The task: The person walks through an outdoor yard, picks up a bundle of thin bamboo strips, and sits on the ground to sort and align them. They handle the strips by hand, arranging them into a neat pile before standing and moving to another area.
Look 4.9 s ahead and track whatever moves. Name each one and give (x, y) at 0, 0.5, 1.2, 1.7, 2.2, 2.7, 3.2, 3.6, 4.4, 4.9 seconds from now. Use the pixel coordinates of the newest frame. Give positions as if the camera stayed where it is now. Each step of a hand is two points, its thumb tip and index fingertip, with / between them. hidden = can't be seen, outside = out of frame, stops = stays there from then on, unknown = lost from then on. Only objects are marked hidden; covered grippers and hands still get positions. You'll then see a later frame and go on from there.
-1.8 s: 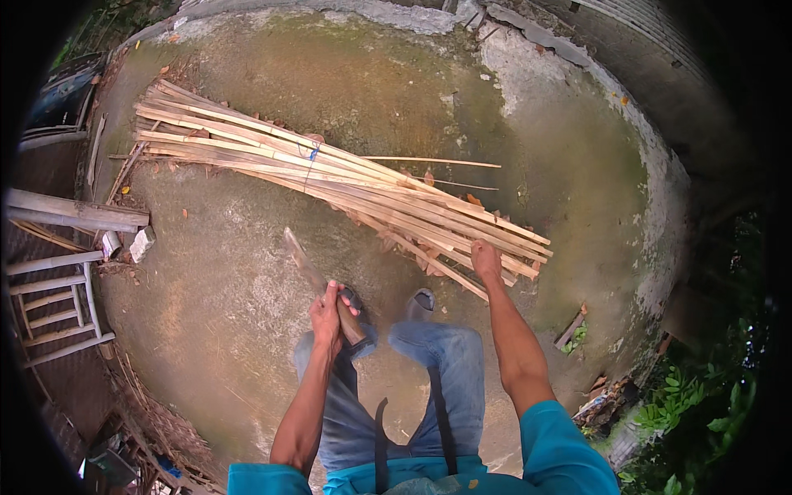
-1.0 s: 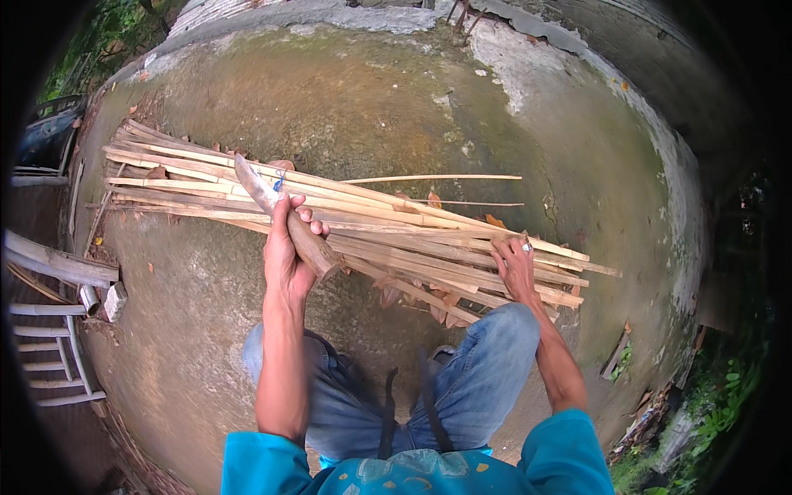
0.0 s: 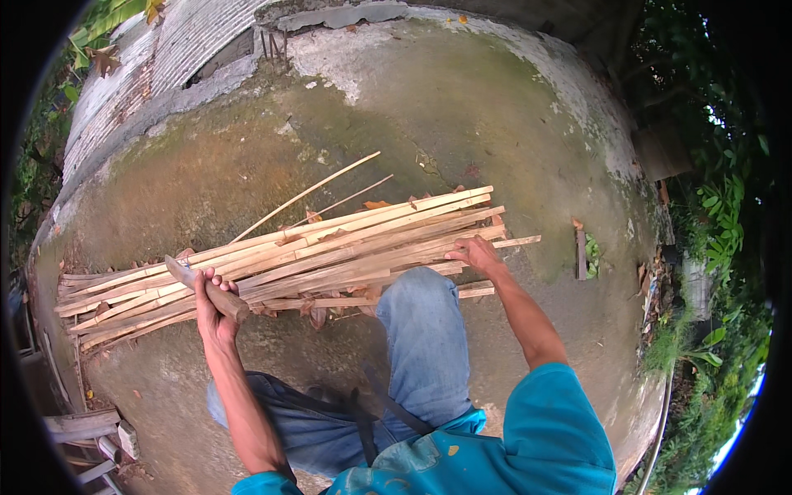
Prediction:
right hand: (446, 257)/(458, 251) (431, 251)/(436, 241) (423, 273)/(426, 252) (429, 249)/(430, 240) (427, 241)/(429, 230) (412, 251)/(417, 243) (401, 249)/(400, 244) (396, 273)/(401, 269) (403, 265)/(424, 256) (475, 241)/(479, 224)

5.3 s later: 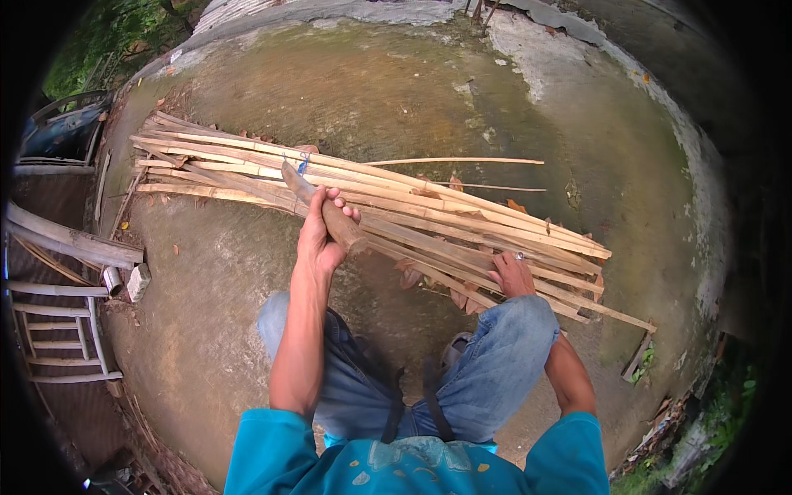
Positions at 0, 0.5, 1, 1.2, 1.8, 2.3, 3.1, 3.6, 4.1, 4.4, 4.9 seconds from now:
machete with wooden handle: (321, 205) (336, 195) (324, 183) (323, 175) (336, 172) (335, 177) (331, 184) (318, 187) (327, 187) (324, 189) (335, 191)
long greyish bamboo strip: (421, 240) (486, 238) (530, 257) (537, 265) (603, 173) (530, 174) (464, 206) (431, 178) (406, 183) (399, 188) (398, 186)
left hand: (321, 187)/(332, 193) (341, 177)/(352, 184) (325, 168)/(341, 174) (328, 166)/(343, 172) (344, 161)/(355, 166) (341, 166)/(352, 173) (325, 161)/(334, 156) (324, 164)/(334, 158) (336, 168)/(340, 162) (334, 167)/(337, 161) (347, 168)/(355, 166)
right hand: (491, 275)/(496, 257) (602, 286)/(604, 281) (669, 313)/(675, 303) (689, 343)/(695, 333) (675, 346)/(679, 331) (563, 241)/(573, 235) (493, 268)/(497, 253) (530, 279)/(540, 274) (533, 277)/(538, 268) (525, 285)/(529, 291) (526, 278)/(539, 274)

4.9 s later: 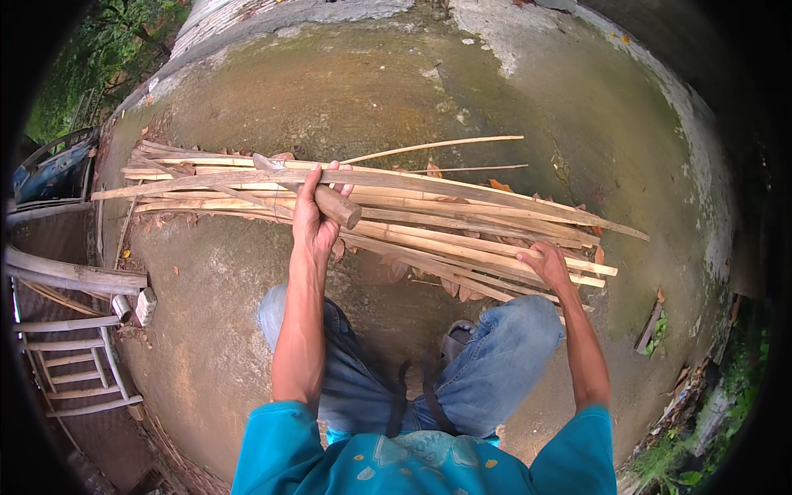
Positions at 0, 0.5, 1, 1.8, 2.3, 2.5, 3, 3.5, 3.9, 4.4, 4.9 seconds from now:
machete with wooden handle: (309, 192) (324, 187) (316, 190) (319, 189) (314, 193) (310, 193) (287, 168) (283, 189) (286, 188) (287, 191) (264, 196)
long greyish bamboo strip: (371, 179) (352, 176) (374, 179) (388, 183) (374, 182) (376, 184) (398, 165) (408, 195) (411, 193) (377, 193) (342, 189)
pair of long pale bamboo strips: (396, 235) (386, 233) (431, 244) (433, 246) (465, 248) (464, 247) (453, 249) (451, 249) (449, 249) (468, 236) (475, 248)
left hand: (317, 168)/(327, 165) (337, 165)/(346, 164) (326, 167)/(332, 164) (331, 167)/(334, 163) (323, 170)/(329, 167) (317, 170)/(329, 166) (294, 138)/(311, 133) (291, 158)/(301, 150) (292, 158)/(304, 150) (296, 161)/(312, 152) (265, 167)/(285, 159)
right hand: (519, 260)/(533, 255) (528, 276)/(525, 252) (598, 297)/(600, 279) (480, 264)/(488, 256) (596, 290)/(602, 278) (596, 293)/(602, 277) (481, 254)/(489, 239) (477, 267)/(484, 246) (469, 272)/(481, 257) (489, 249)/(494, 247) (548, 275)/(551, 275)

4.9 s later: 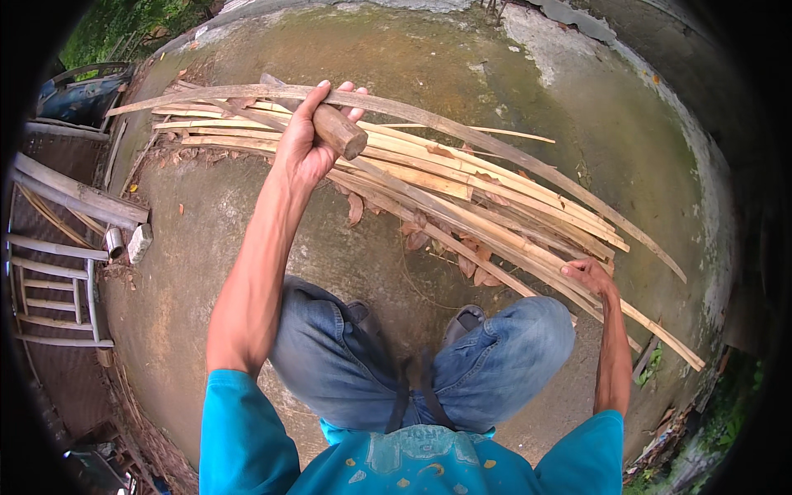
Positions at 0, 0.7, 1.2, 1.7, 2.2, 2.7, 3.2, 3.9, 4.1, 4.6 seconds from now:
machete with wooden handle: (313, 115) (322, 117) (342, 108) (351, 99) (324, 106) (264, 195) (287, 248) (224, 207) (227, 157) (281, 138)
long greyish bamboo strip: (402, 110) (416, 118) (437, 116) (481, 111) (428, 102) (368, 204) (369, 262) (372, 281) stops
pair of long pale bamboo strips: (495, 235) (519, 268) (552, 303) (628, 239) (439, 165) (365, 232) (385, 262) stops
left hand: (325, 85)/(343, 87) (334, 87)/(346, 88) (358, 79)/(373, 80) (365, 71)/(384, 70) (335, 76)/(350, 77) (269, 175)/(281, 174) (292, 228)/(299, 231) (239, 196)/(246, 196) (235, 134)/(243, 131) (295, 117)/(307, 118)
right hand: (563, 271)/(566, 274) (638, 355)/(640, 356) (681, 377)/(677, 401) (705, 390)/(694, 405) (586, 253)/(579, 280) (430, 286)/(424, 265) (475, 237)/(470, 233) (469, 269)/(474, 265) (470, 262)/(475, 257) (486, 244)/(491, 234)

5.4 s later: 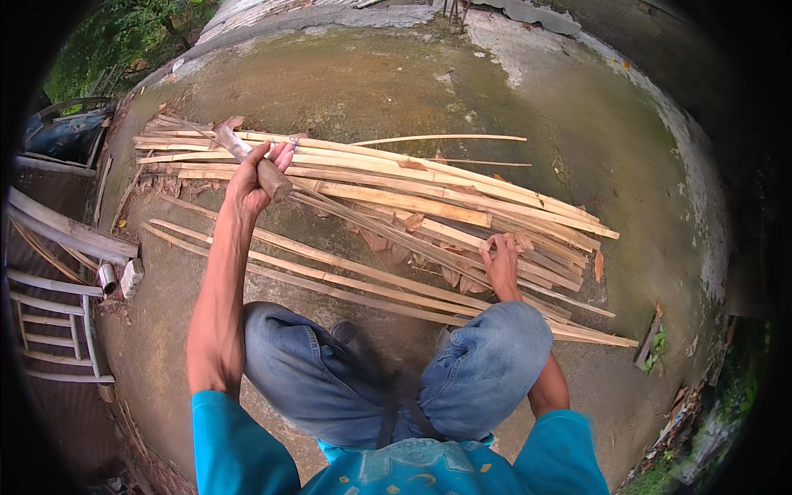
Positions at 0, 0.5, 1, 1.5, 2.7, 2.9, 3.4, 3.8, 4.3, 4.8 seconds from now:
machete with wooden handle: (255, 165) (233, 180) (236, 178) (246, 169) (251, 170) (255, 170) (256, 171) (256, 170) (235, 178) (196, 212)
bamboo strip with one dark side: hidden hidden hidden hidden (441, 250) (459, 245) (450, 242) (499, 267) (510, 265) (469, 258)
narrow pale bamboo strip: (415, 225) (397, 215) (455, 239) (450, 234) hidden hidden hidden hidden hidden hidden
left hand: (264, 142)/(276, 144) (241, 156)/(255, 155) (249, 155)/(260, 156) (257, 148)/(268, 150) (265, 152)/(274, 154) (268, 153)/(273, 154) (270, 153)/(278, 155) (270, 154)/(277, 157) (248, 161)/(255, 162) (212, 188)/(214, 190)
right hand: (479, 250)/(489, 244) (493, 258)/(500, 245) (642, 326)/(647, 315) (517, 248)/(519, 241) (492, 263)/(498, 272) (492, 255)/(501, 270) (493, 254)/(507, 265) (594, 313)/(609, 319) (608, 312)/(621, 316) (596, 297)/(604, 289)

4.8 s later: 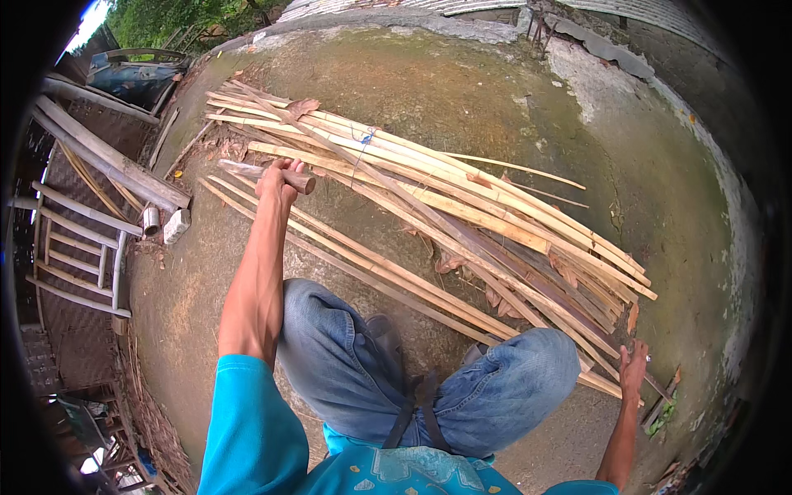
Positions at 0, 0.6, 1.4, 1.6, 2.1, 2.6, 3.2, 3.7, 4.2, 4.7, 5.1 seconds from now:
machete with wooden handle: (269, 174) (258, 194) (273, 183) (278, 172) (240, 155) (230, 194) (241, 189) (250, 184) stops
bamboo strip with one dark side: (520, 283) (521, 279) (578, 308) (587, 320) (468, 263) (410, 305) stops
left hand: (289, 156)/(291, 159) (272, 175)/(277, 176) (286, 166)/(291, 169) (290, 157)/(294, 159) (257, 143)/(249, 146) (242, 176)/(238, 181) (254, 175)/(249, 178) (262, 172)/(259, 175) (262, 169)/(262, 171) (267, 167)/(266, 167) (270, 168)/(266, 169)
right hand: (628, 351)/(637, 346) (547, 291)/(559, 298) (642, 382)/(651, 392) (671, 399)/(666, 415) (532, 297)/(537, 312) (504, 234)/(509, 217) (518, 238)/(522, 226) (502, 255)/(507, 252) (534, 229)/(542, 222) (526, 254)/(532, 249) (532, 262)/(536, 267)

